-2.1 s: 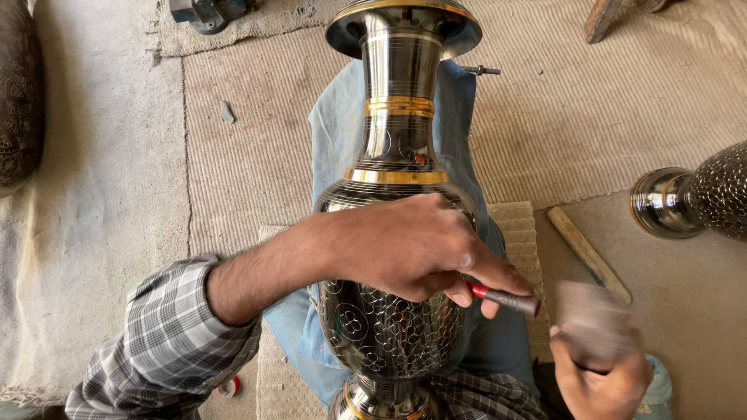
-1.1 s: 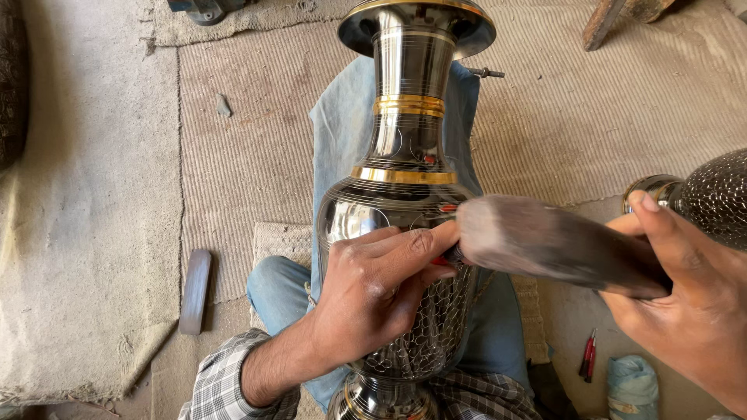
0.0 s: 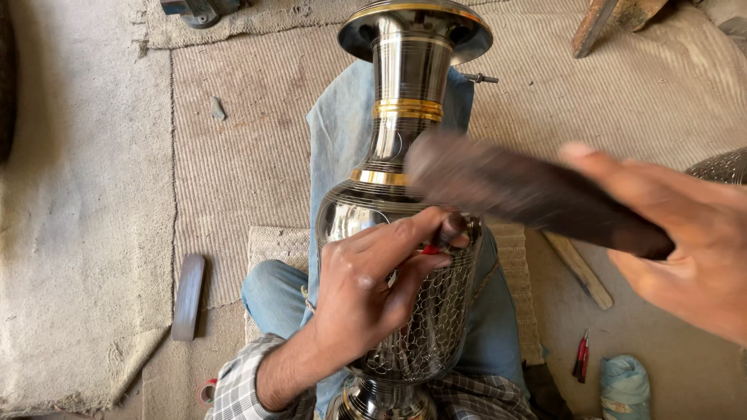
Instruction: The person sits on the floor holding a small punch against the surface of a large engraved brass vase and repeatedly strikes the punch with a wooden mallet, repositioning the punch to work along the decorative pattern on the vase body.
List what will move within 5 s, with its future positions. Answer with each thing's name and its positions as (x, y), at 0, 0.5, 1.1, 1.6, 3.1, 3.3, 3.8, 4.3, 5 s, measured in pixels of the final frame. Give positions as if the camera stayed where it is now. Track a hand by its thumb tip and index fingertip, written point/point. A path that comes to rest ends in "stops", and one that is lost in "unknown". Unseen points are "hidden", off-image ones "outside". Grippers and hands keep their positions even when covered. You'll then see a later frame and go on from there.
small metal punch with red band: (441, 239) (474, 256) (413, 249) (405, 250) (450, 244) (426, 249) (462, 240) (379, 218) (478, 254)
dark wooden mallet stick: (537, 196) (704, 259) (527, 211) (512, 201) (598, 215) (534, 224) (587, 213) (630, 261) (654, 325)
left hand: (435, 258)/(439, 213) (457, 276)/(499, 238) (425, 253)/(420, 216) (418, 253)/(411, 219) (444, 260)/(463, 210) (436, 262)/(435, 213) (447, 264)/(470, 209) (409, 229)/(408, 215) (461, 276)/(509, 234)
right hand: (612, 238)/(585, 144) (628, 280)/(664, 252) (615, 222)/(581, 146) (618, 214)/(559, 138) (613, 273)/(616, 204) (605, 261)/(588, 178) (612, 259)/(623, 174) (559, 298)/(571, 279) (560, 357)/(593, 349)

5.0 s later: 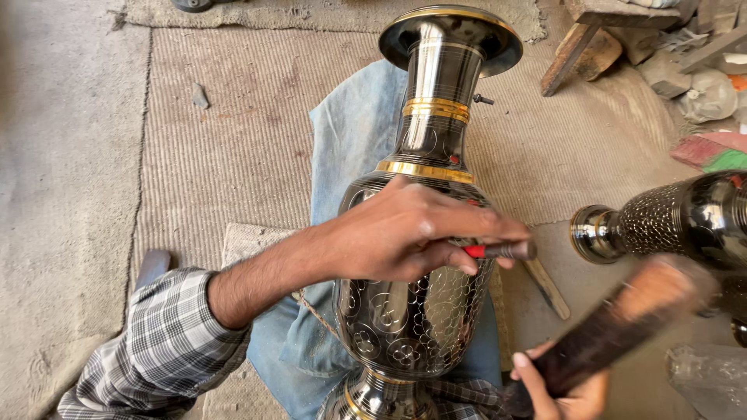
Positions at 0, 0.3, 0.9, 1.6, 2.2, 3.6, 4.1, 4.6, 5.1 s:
small metal punch with red band: (493, 251) (506, 263) (516, 286) (516, 312) (496, 263) (467, 233) (502, 279) (502, 310) (459, 245)
dark wooden mallet stick: (607, 333) (664, 414) (678, 344) (652, 373) (633, 299) (725, 203) (694, 317) (632, 345) (683, 215)
left hand: (473, 273)/(526, 232) (483, 280)/(544, 246) (485, 300)/(563, 279) (479, 308)/(559, 319) (479, 264)/(539, 236) (466, 257)/(490, 201) (446, 274)/(526, 261) (448, 298)/(542, 300) (441, 263)/(462, 216)
right hand: (527, 363)/(555, 356) (622, 400)/(624, 375) (593, 351)/(652, 353) (600, 359)/(625, 369) (628, 332)/(663, 317) (665, 272)/(687, 243) (615, 338)/(659, 311) (611, 354)/(622, 356) (643, 275)/(664, 209)

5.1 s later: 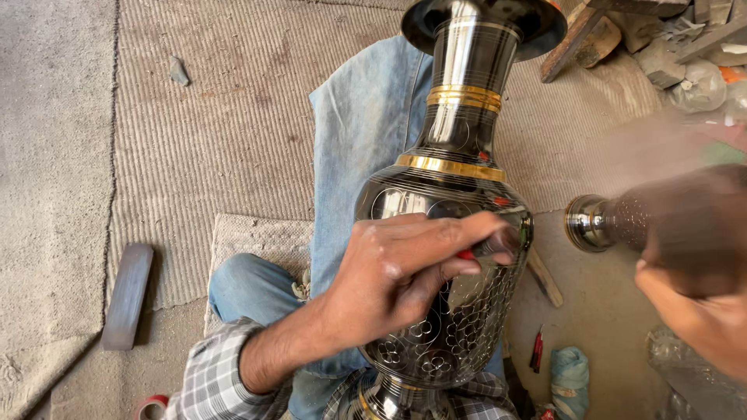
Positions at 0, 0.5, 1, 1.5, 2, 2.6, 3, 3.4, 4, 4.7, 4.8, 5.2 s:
small metal punch with red band: (484, 246) (424, 231) (411, 246) (476, 244) (516, 290) (436, 233) (403, 242) (445, 239) (507, 293) (439, 247) (427, 254) (419, 258)
dark wooden mallet stick: (689, 210) (524, 155) (512, 191) (635, 199) (702, 329) (566, 119) (493, 156) (693, 97) (661, 292) (556, 139) (514, 198) (518, 203)
left hand: (462, 264)/(491, 216) (440, 248)/(425, 196) (437, 249)/(409, 214) (467, 268)/(492, 210) (481, 291)/(548, 268) (444, 252)/(436, 204) (431, 254)/(403, 215) (457, 255)/(449, 210) (460, 290)/(536, 266) (441, 266)/(440, 223) (440, 262)/(432, 227) (436, 263)/(421, 231)
right hand: (644, 268)/(670, 203) (607, 190)/(561, 109) (608, 201)/(517, 141) (666, 274)/(677, 210) (625, 313)/(653, 295) (634, 215)/(582, 152) (614, 181)/(506, 120) (647, 190)/(627, 114) (629, 301)/(642, 270) (625, 225)/(609, 134) (610, 208)/(531, 147) (622, 206)/(532, 150)

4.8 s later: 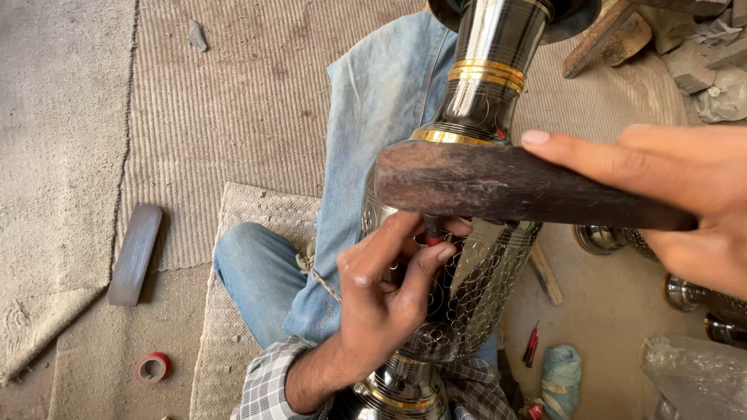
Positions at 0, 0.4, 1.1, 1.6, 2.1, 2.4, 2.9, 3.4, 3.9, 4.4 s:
small metal punch with red band: (433, 233) (424, 238) (510, 267) (496, 277) (426, 238) (411, 243) (440, 235) (491, 270) (495, 271) (419, 249)
dark wooden mallet stick: (525, 187) (529, 192) (676, 260) (594, 269) (561, 114) (509, 187) (720, 109) (595, 264) (686, 256) (520, 187)
left hand: (446, 243)/(441, 207) (441, 244)/(429, 211) (485, 281)/(532, 244) (472, 272)/(525, 254) (440, 255)/(428, 205) (435, 254)/(413, 214) (453, 254)/(449, 212) (470, 282)/(522, 244) (463, 283)/(515, 249) (435, 261)/(417, 218)
right hand: (622, 204)/(549, 134) (635, 202)/(549, 139) (633, 300)/(647, 276) (622, 298)/(652, 247) (622, 202)/(572, 132) (603, 199)/(521, 123) (653, 219)/(644, 132) (637, 291)/(616, 284) (624, 288)/(664, 233) (601, 204)/(546, 143)

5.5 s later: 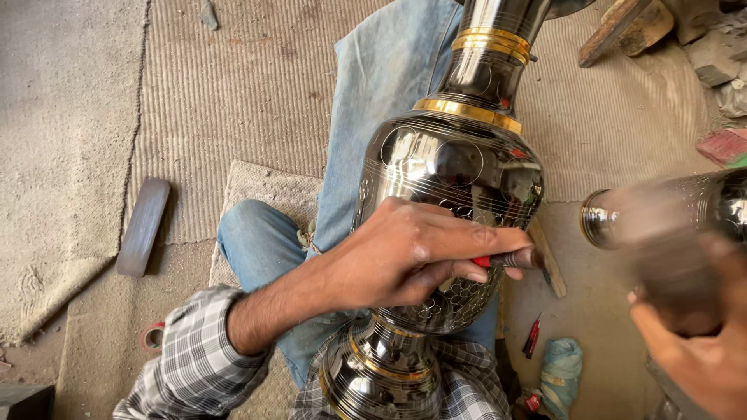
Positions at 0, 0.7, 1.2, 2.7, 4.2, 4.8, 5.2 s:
small metal punch with red band: (503, 259) (514, 289) (462, 237) (472, 238) (512, 289) (515, 315) (501, 272)
dark wooden mallet stick: (675, 257) (690, 333) (571, 210) (649, 271) (654, 351) (708, 398) (685, 285)
left hand: (472, 270)/(524, 233) (478, 292)/(534, 279) (463, 251)/(469, 200) (471, 264)/(496, 211) (493, 304)/(547, 275) (479, 311)/(556, 316) (479, 283)/(523, 251)
right hand: (647, 304)/(664, 266) (611, 303)/(637, 300) (634, 258)/(611, 183) (630, 296)/(655, 301) (562, 370)/(581, 371) (624, 360)/(643, 366) (627, 321)/(663, 293)

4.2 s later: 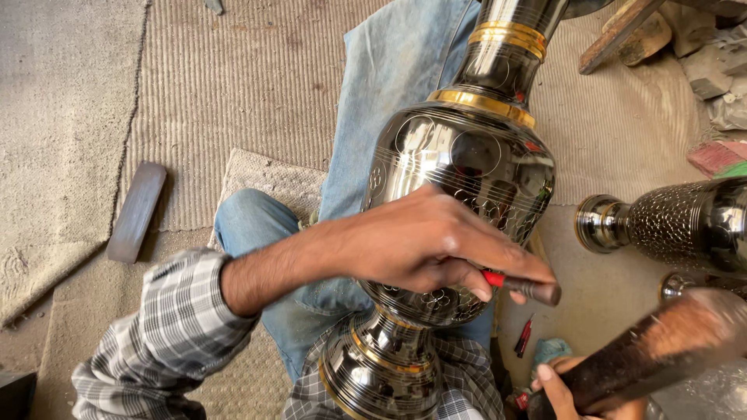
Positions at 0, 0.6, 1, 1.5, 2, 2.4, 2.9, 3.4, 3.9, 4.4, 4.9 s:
small metal punch with red band: (517, 285) (517, 311) (506, 267) (453, 234) (412, 243) (405, 252) (411, 249) (468, 246) (493, 291) (444, 237) (410, 244)
dark wooden mallet stick: (642, 354) (692, 399) (678, 289) (570, 194) (480, 186) (488, 199) (480, 198) (602, 217) (617, 313) (597, 184) (501, 199)
left hand: (497, 299)/(553, 271) (480, 306)/(559, 312) (483, 278)/(530, 247) (454, 251)/(459, 205) (435, 255)/(411, 227) (431, 256)/(387, 231) (432, 250)/(395, 223) (467, 267)/(481, 218) (456, 283)/(519, 270) (449, 253)/(457, 204) (432, 252)/(413, 223)
right hand: (552, 370)/(571, 372) (612, 361)/(631, 368) (619, 322)/(656, 295) (624, 239)/(608, 168) (577, 202)/(492, 129) (601, 216)/(485, 151) (578, 200)/(497, 135) (661, 263)/(663, 187) (652, 331)/(693, 311) (639, 255)/(634, 174) (571, 215)/(498, 142)

